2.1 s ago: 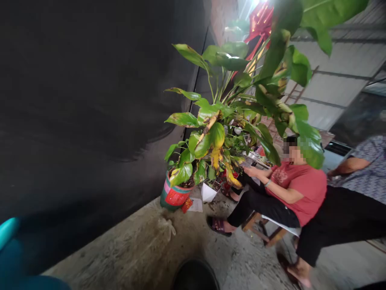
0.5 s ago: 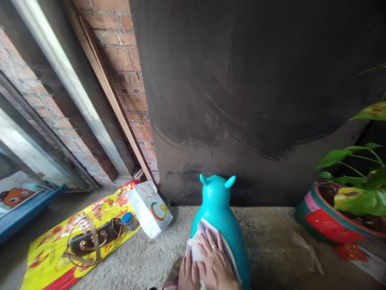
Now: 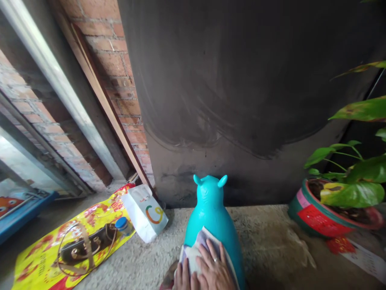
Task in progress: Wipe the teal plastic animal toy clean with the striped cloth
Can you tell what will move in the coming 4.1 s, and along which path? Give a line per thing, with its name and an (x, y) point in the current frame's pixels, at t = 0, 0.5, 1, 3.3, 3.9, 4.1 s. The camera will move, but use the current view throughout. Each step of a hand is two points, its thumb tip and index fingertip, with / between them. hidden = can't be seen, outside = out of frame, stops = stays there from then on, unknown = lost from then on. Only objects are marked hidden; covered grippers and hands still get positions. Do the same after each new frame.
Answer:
white and purple striped cloth: (201, 255) (204, 242) (208, 247) outside hidden hidden
right hand: (201, 275)/(194, 258) (200, 258)/(196, 240) (213, 264)/(212, 247) outside outside outside

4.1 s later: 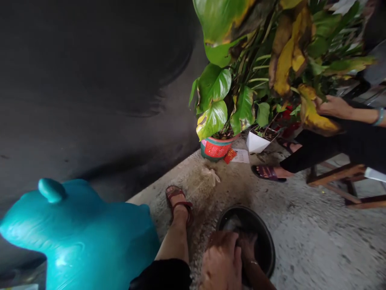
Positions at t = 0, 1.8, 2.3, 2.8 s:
left hand: (233, 248)/(237, 235) (244, 223)/(257, 245) unknown
right hand: (240, 242)/(234, 234) (261, 257)/(259, 256) (263, 237)/(261, 225) (253, 227)/(245, 217)

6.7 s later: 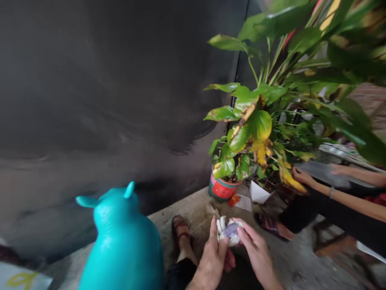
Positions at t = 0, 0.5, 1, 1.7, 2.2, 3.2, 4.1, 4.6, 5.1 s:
white and purple striped cloth: (229, 230) (128, 278) outside outside (100, 281) (112, 268) (118, 275) (124, 265) outside
left hand: (227, 234)/(214, 221) (94, 283)/outside outside outside outside (103, 270)/(96, 259) (114, 281)/(107, 266) (120, 269)/(111, 255) outside/(118, 283)
right hand: (237, 229)/(232, 221) (142, 240)/(149, 227) outside (152, 264)/(139, 275) (152, 267)/(144, 275) (117, 263)/(122, 241) (131, 260)/(147, 236) (133, 262)/(144, 245) outside/(152, 268)

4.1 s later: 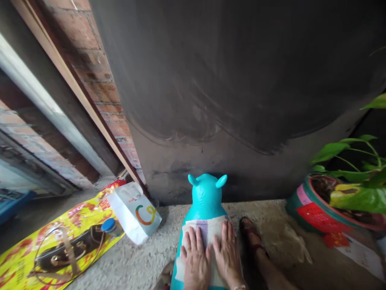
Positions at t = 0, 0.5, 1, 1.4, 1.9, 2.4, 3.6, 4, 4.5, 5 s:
white and purple striped cloth: (205, 244) (208, 239) (207, 261) (205, 227) (207, 239) (205, 257) (200, 266) (201, 239) (200, 283) (198, 257)
left hand: (202, 247)/(196, 230) (206, 240)/(199, 224) (209, 278)/(206, 252) (202, 228)/(195, 215) (203, 252)/(197, 233) (203, 270)/(194, 248) (191, 275)/(184, 258) (190, 233)/(185, 225) outside/(181, 280) (189, 256)/(181, 247)
right hand: (215, 239)/(225, 224) (217, 241)/(221, 229) (222, 274)/(230, 257) (209, 217)/(219, 207) (215, 249)/(224, 236) unknown

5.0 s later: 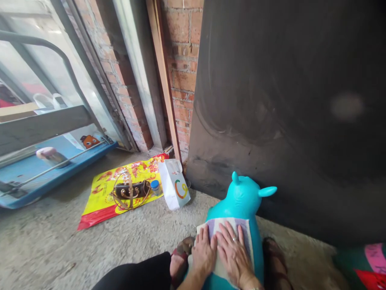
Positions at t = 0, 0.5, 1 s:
white and purple striped cloth: (222, 243) (224, 246) (225, 253)
left hand: (213, 237)/(206, 227) (214, 250)/(207, 233) (211, 262)/(207, 242)
right hand: (220, 247)/(214, 233) (217, 263)/(217, 243) (227, 260)/(239, 249)

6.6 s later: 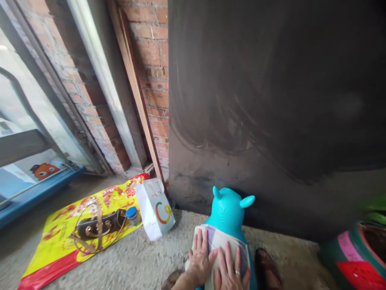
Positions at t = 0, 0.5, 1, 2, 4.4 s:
white and purple striped cloth: (218, 251) (219, 260) (218, 270) (212, 282) (208, 285)
left hand: (214, 250)/(204, 232) (212, 268)/(203, 246) (210, 276)/(201, 254) outside/(191, 278) outside/(190, 279)
right hand: (218, 267)/(218, 249) (214, 275)/(217, 259) unknown

